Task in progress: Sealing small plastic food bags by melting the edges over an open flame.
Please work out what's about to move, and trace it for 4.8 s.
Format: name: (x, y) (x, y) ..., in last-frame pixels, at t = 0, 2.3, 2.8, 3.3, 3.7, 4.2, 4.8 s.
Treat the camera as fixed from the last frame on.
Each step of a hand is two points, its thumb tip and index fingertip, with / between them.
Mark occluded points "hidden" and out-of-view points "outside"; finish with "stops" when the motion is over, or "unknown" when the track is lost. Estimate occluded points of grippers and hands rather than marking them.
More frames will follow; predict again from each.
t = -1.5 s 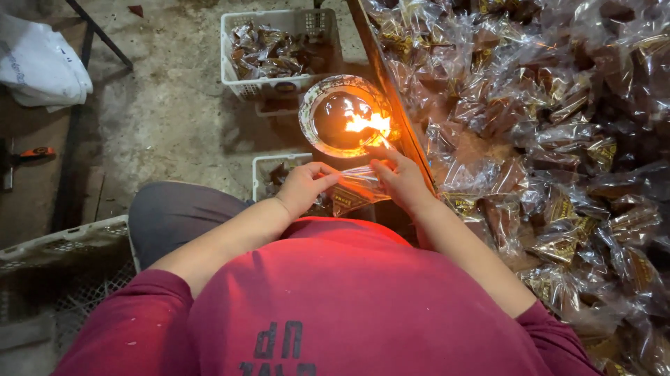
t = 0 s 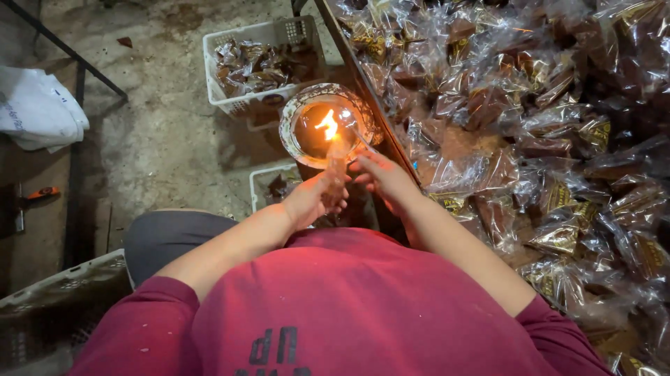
left hand: (335, 172)/(345, 179) (203, 214)/(195, 214) (203, 213)/(194, 211) (192, 256)/(166, 237) (178, 262)/(160, 242) (180, 261)/(162, 243) (178, 257)/(217, 226)

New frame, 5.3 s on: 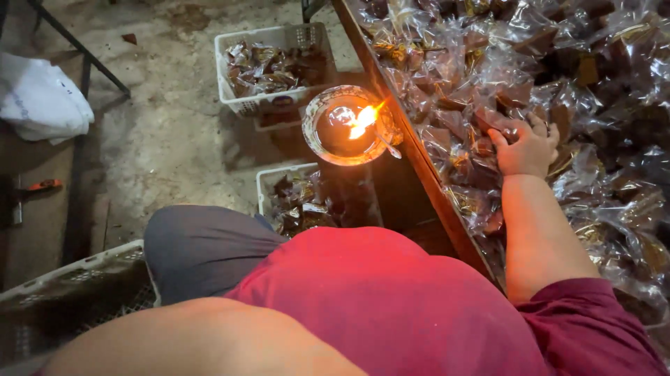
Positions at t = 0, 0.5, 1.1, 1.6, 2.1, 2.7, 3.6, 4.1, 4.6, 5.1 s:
small clear bag of brown food: hidden hidden (495, 111) (362, 190) (344, 175) (350, 182) (353, 181) (359, 185) (347, 161) (364, 183)
right hand: (494, 131)/(509, 127) (491, 133)/(516, 107) (493, 116)/(487, 117) (383, 172)/(379, 171) (393, 154)/(389, 160) (361, 188)/(368, 188) (368, 180)/(372, 182) (392, 151)/(387, 150) (407, 143)/(401, 141) (374, 165)/(372, 164)

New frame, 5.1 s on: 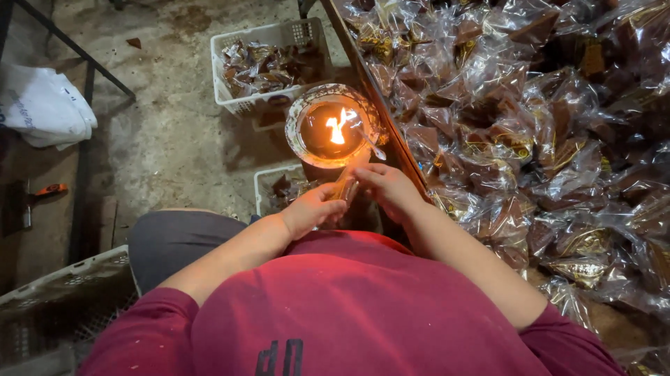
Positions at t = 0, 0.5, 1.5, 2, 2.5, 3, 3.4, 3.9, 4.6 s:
small clear bag of brown food: (345, 186) (325, 200) hidden hidden hidden hidden hidden hidden hidden
small clear bag of brown food: hidden hidden (333, 194) (322, 181) (328, 185) (333, 196) (341, 199) (342, 198) (352, 192)
left hand: (348, 201)/(350, 186) (323, 192)/(331, 180) (331, 203)/(327, 185) (319, 194)/(310, 179) (326, 198)/(318, 177) (321, 189)/(321, 191) (327, 194)/(323, 197) (347, 210)/(342, 192) (352, 214)/(352, 203)
right hand: (353, 168)/(353, 166) (354, 171)/(360, 178) (345, 199)/(346, 185) (357, 172)/(358, 177) (338, 190)/(345, 184) (354, 175)/(356, 159) (352, 178)/(348, 164) (343, 175)/(343, 180) (374, 155)/(366, 154)

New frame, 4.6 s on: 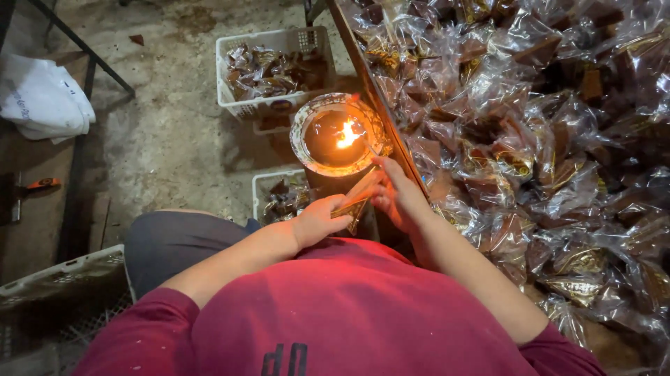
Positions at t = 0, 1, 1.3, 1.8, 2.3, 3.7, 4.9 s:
small clear bag of brown food: (356, 198) (338, 171) (334, 175) (342, 203) hidden hidden hidden
small clear bag of brown food: hidden hidden (423, 156) (423, 156) (426, 154) (331, 192) (350, 204)
left hand: (355, 220)/(355, 209) (342, 181)/(348, 189) (340, 180)/(348, 189) (345, 203)/(337, 181) (313, 200)/(293, 192) (328, 198)/(326, 186) (361, 223)/(355, 202)
right hand: (380, 162)/(372, 162) (398, 154)/(394, 150) (380, 163)/(378, 157) (349, 193)/(356, 199) (423, 159)/(424, 147) (366, 180)/(365, 161) (349, 187)/(349, 176)

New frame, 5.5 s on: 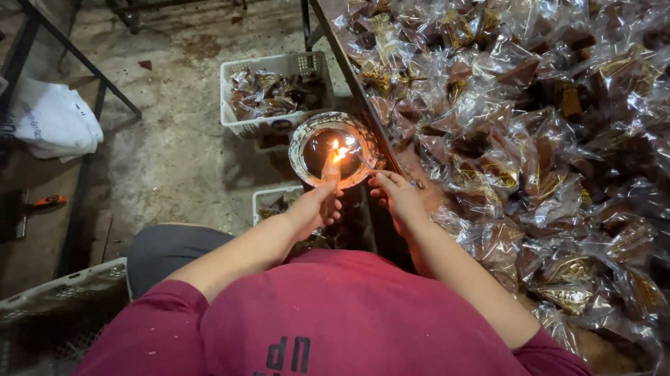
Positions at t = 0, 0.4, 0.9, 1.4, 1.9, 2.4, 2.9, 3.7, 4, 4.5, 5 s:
small clear bag of brown food: (330, 175) (341, 199) (307, 220) hidden hidden hidden hidden hidden hidden hidden hidden
small clear bag of brown food: hidden hidden hidden (424, 167) (329, 203) (330, 207) (338, 215) (340, 210) (347, 203) (338, 191) (333, 215)
left hand: (335, 182)/(341, 193) (339, 208)/(334, 193) (308, 202)/(291, 198) (320, 213)/(318, 208) (329, 214)/(324, 190) (331, 208)/(327, 194) (327, 207)/(325, 210) (350, 237)/(342, 213) (344, 217)/(346, 217) (341, 202)/(342, 209) (332, 209)/(328, 189)
right hand: (377, 174)/(370, 173) (353, 191)/(351, 195) (405, 165)/(411, 159) (429, 158)/(435, 151) (358, 204)/(358, 192) (345, 208)/(347, 197) (352, 198)/(367, 166) (362, 189)/(364, 177) (394, 168)/(387, 164) (372, 177)/(368, 173) (342, 209)/(354, 222)

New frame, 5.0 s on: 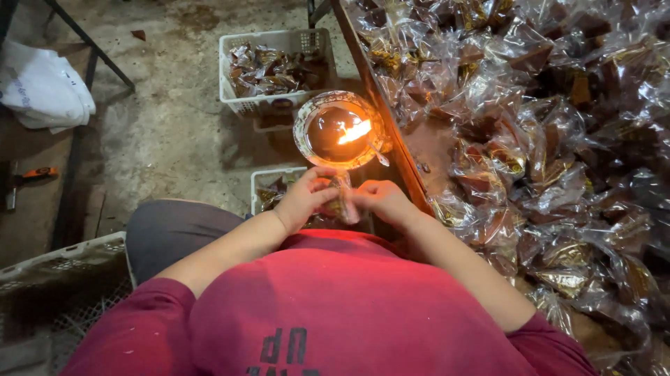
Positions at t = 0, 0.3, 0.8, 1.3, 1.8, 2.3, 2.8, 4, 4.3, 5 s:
small clear bag of brown food: (339, 198) (306, 197) hidden hidden hidden hidden hidden hidden hidden hidden
small clear bag of brown food: hidden hidden (458, 148) (334, 191) (344, 198) (341, 199) (335, 168) (296, 198) hidden hidden
small clear bag of brown food: hidden hidden hidden hidden hidden hidden hidden hidden (443, 145) (341, 192)
left hand: (338, 192)/(334, 172) (307, 186)/(288, 180) (316, 194)/(305, 187) (337, 203)/(332, 172) (338, 197)/(332, 186) (335, 197)/(330, 182) (348, 176)/(346, 181) (293, 183)/(270, 183) (279, 180)/(274, 172) (334, 198)/(331, 186)
right hand: (349, 192)/(359, 206) (431, 141)/(441, 136) (437, 159)/(454, 152) (345, 202)/(362, 157) (359, 186)/(371, 155) (352, 191)/(356, 200) (373, 170)/(373, 165) (417, 167)/(423, 146) (431, 148)/(444, 143) (354, 187)/(365, 158)

